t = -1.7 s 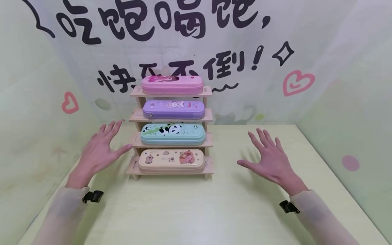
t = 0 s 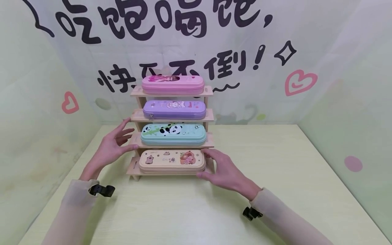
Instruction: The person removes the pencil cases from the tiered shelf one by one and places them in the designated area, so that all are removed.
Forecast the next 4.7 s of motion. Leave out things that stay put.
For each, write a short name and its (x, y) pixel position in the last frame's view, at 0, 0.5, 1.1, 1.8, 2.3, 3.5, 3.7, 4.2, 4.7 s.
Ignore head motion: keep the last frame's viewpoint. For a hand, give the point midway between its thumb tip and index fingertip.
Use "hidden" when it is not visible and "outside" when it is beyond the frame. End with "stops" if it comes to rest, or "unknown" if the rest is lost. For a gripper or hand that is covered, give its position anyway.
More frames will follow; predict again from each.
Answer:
beige cartoon pencil case: (172, 161) (172, 161) (171, 161) (176, 163) (177, 164) (183, 165) (187, 165) (196, 166) (213, 170)
right hand: (199, 163) (197, 162) (194, 163) (199, 163) (200, 165) (204, 166) (208, 166) (218, 167) (235, 170)

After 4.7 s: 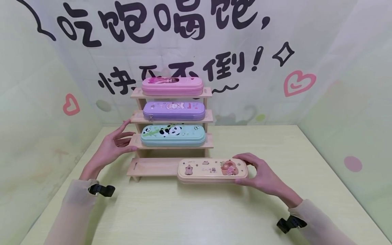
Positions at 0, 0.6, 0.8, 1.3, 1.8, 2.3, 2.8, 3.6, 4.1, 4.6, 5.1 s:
beige cartoon pencil case: (213, 170) (234, 170) (240, 171) (254, 162) (256, 153) (254, 144) (253, 141) (252, 141) (251, 140) stops
right hand: (234, 170) (257, 171) (264, 171) (277, 163) (277, 153) (275, 143) (271, 140) (270, 140) (269, 138) stops

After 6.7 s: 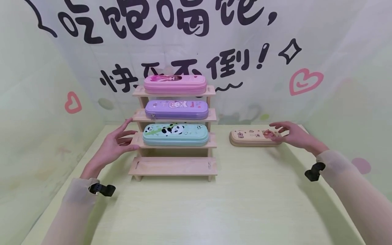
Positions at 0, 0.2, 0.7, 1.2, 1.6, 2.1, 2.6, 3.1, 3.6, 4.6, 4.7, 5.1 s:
right hand: (272, 133) (265, 135) (241, 139) (216, 136) (206, 135) (203, 136) (201, 134) (199, 134) (202, 137) stops

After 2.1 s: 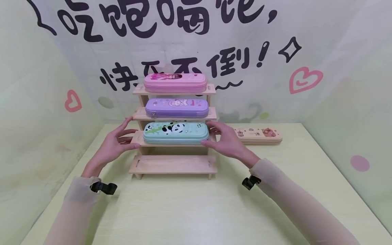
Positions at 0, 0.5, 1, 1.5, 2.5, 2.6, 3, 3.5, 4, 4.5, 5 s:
mint green panda pencil case: (176, 132) (176, 132) (176, 132) (178, 134) (180, 135) (180, 135) (180, 135) (183, 137) (194, 138) (202, 142) (215, 144)
right hand: (203, 134) (201, 133) (199, 133) (202, 135) (202, 134) (202, 134) (202, 134) (206, 136) (217, 139) (226, 142) (239, 144)

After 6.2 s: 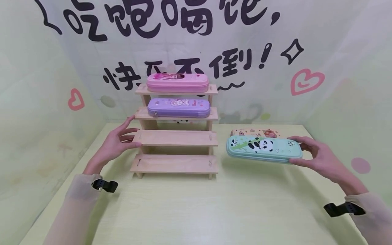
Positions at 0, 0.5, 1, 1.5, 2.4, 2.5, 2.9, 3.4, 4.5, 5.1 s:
right hand: (291, 151) (294, 155) (291, 153) (286, 152) (286, 151) (286, 151) (285, 151) (285, 151) (275, 140) (240, 126)

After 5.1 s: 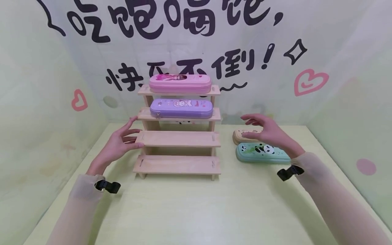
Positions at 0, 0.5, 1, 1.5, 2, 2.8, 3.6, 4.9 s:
purple cartoon pencil case: (181, 108) (181, 108) (181, 108) (181, 108) (181, 108) (180, 109) (184, 110) (197, 113)
right hand: (242, 127) (226, 118) (217, 114) (211, 110) (206, 109) (203, 109) (206, 110) (219, 115)

